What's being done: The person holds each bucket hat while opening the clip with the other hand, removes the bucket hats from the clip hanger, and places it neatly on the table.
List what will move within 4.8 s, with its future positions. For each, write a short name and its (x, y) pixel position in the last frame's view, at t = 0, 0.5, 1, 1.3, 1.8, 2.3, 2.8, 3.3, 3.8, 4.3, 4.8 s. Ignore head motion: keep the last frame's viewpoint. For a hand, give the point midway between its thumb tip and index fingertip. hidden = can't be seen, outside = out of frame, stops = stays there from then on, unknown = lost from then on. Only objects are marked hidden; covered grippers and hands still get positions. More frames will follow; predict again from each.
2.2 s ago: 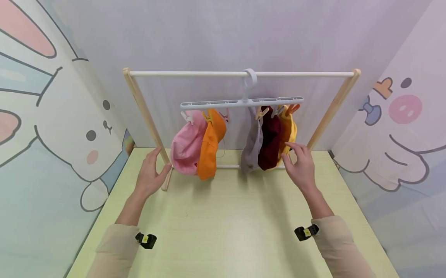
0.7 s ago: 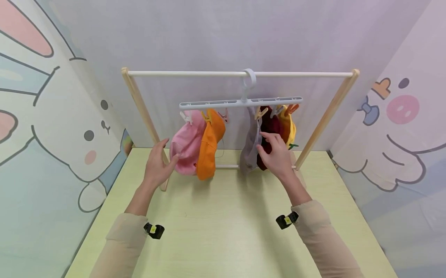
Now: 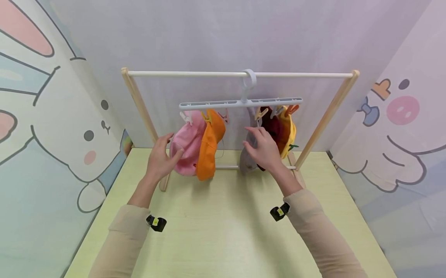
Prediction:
pink bucket hat: (187, 147) (187, 147) (189, 146) (189, 146) (190, 148) (192, 151) (193, 155) (195, 160) (198, 167) (199, 171) (199, 172)
left hand: (176, 142) (178, 139) (180, 137) (180, 139) (182, 144) (184, 149) (186, 153) (189, 159) (191, 163) (192, 165) (192, 167)
right hand: (245, 136) (235, 133) (225, 130) (221, 129) (214, 129) (207, 130) (200, 131) (196, 132) (192, 132) (192, 137) (193, 140)

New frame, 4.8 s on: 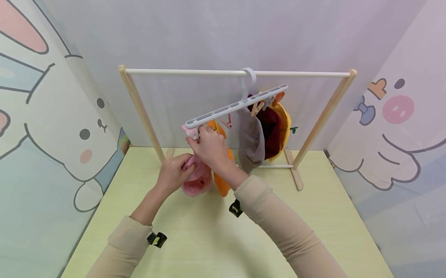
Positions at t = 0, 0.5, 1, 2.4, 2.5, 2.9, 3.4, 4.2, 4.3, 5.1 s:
pink bucket hat: (198, 171) (198, 171) (198, 171) (197, 173) (197, 173) (194, 174) (189, 172) (180, 172) (179, 172) (166, 176)
left hand: (191, 166) (192, 166) (192, 165) (191, 162) (191, 162) (186, 162) (181, 160) (170, 163) (169, 163) (151, 169)

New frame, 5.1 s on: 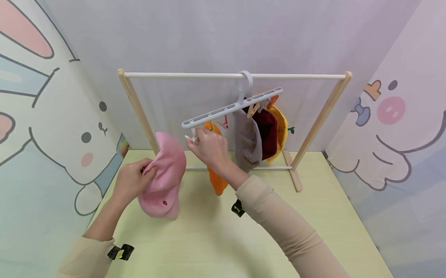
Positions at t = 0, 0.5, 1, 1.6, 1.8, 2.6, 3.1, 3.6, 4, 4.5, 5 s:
pink bucket hat: (164, 177) (153, 178) (141, 181) (129, 185) (123, 188) (112, 194) (101, 195) (92, 196) (89, 194) (104, 192) (115, 184)
left hand: (150, 170) (137, 172) (124, 172) (111, 175) (107, 175) (95, 174) (83, 172) (76, 169) (76, 172) (93, 174) (101, 173)

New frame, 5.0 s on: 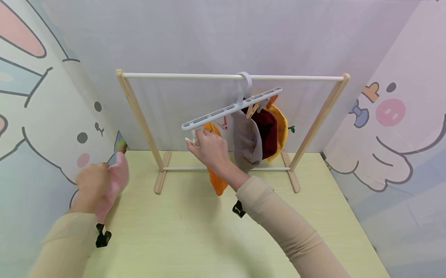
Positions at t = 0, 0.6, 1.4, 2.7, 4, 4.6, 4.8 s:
pink bucket hat: (114, 183) (123, 176) (115, 198) (118, 206) stops
left hand: (101, 172) (119, 170) (133, 177) (149, 192) stops

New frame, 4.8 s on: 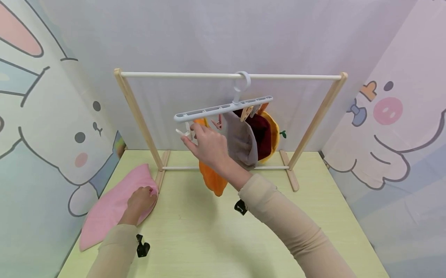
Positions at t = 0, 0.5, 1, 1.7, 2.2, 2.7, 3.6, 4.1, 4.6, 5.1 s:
orange bucket hat: (213, 175) (213, 175) (213, 175) (213, 175) (213, 175) (213, 175) (213, 175) (213, 158) stops
left hand: (149, 195) (151, 194) (155, 186) (169, 175) (177, 171) (185, 167) (199, 164) (208, 164) (213, 162) (210, 167)
right hand: (185, 134) (188, 133) (189, 134) (193, 133) (193, 134) (200, 131) (206, 125) stops

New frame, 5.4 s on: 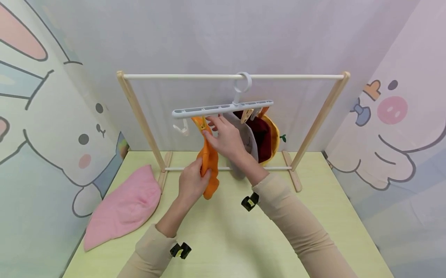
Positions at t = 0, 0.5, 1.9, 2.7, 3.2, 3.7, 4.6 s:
orange bucket hat: (210, 161) (208, 163) (208, 167) (209, 168) (209, 169) (208, 172) (202, 180)
left hand: (207, 169) (205, 171) (207, 176) (207, 173) (206, 172) (205, 173) (199, 175)

